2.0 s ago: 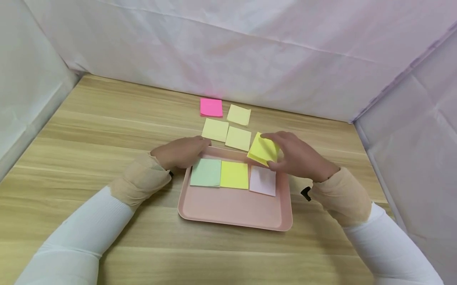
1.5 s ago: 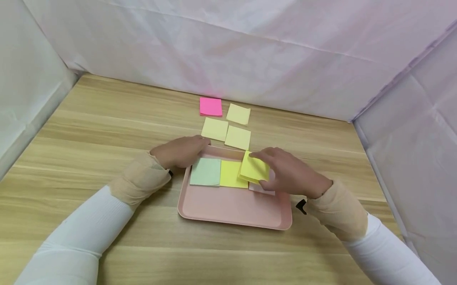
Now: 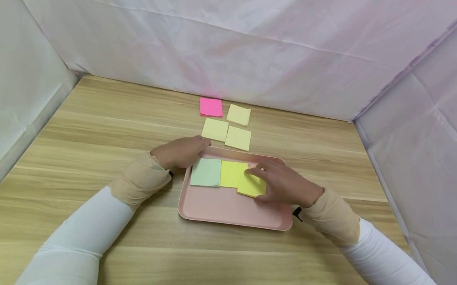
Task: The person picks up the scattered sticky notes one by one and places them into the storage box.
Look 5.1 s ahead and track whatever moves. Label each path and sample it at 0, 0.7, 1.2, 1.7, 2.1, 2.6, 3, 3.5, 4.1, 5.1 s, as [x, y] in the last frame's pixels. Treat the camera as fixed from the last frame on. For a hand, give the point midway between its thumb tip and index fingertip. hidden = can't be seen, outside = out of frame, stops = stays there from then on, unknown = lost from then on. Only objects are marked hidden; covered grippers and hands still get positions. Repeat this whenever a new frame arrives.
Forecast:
bright yellow sticky note pad: [252, 184] [251, 196] [249, 204] [255, 210] [260, 210] stops
right hand: [252, 188] [250, 201] [248, 196] [250, 199] [252, 200] [252, 193] [272, 164] [282, 158] [274, 165] [272, 165]

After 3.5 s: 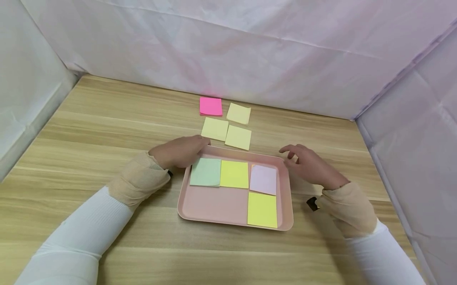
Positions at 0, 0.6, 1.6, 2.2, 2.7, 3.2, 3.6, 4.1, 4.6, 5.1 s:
left hand: [203, 151] [204, 150] [205, 151] [206, 151] [205, 151] [207, 154] [213, 137] [213, 124] [219, 132] [218, 133]
right hand: [282, 157] [275, 164] stops

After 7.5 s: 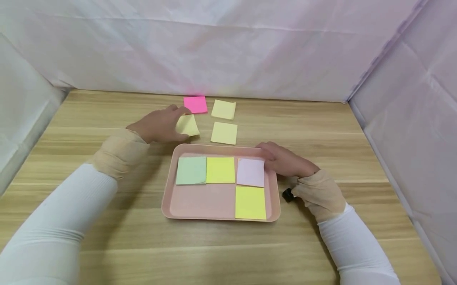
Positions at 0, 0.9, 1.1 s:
pale yellow sticky note pad: [186, 126] [204, 150] [205, 162]
left hand: [189, 126] [208, 151] [208, 161]

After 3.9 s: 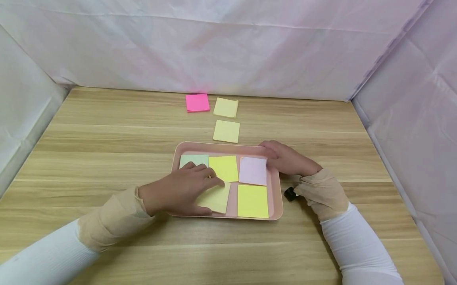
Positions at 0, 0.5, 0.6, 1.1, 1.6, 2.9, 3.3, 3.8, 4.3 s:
left hand: [216, 201] [218, 197] [218, 196] [217, 195] [217, 183] [234, 139] [232, 139] [229, 138] [228, 137]

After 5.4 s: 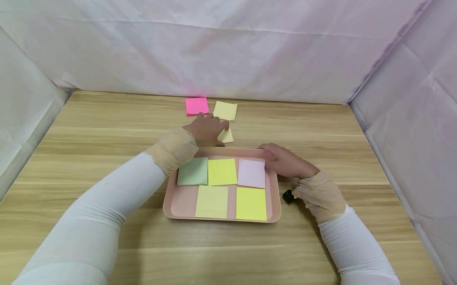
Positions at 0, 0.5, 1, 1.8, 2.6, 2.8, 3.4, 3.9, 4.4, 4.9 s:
pale yellow sticky note pad: [222, 133] [220, 134] [220, 129] [206, 153] [202, 165] [203, 174] [200, 189] [198, 193] stops
left hand: [225, 139] [224, 136] [226, 130] [211, 152] [208, 166] [208, 174] [203, 191] [202, 195] [203, 192] [206, 186]

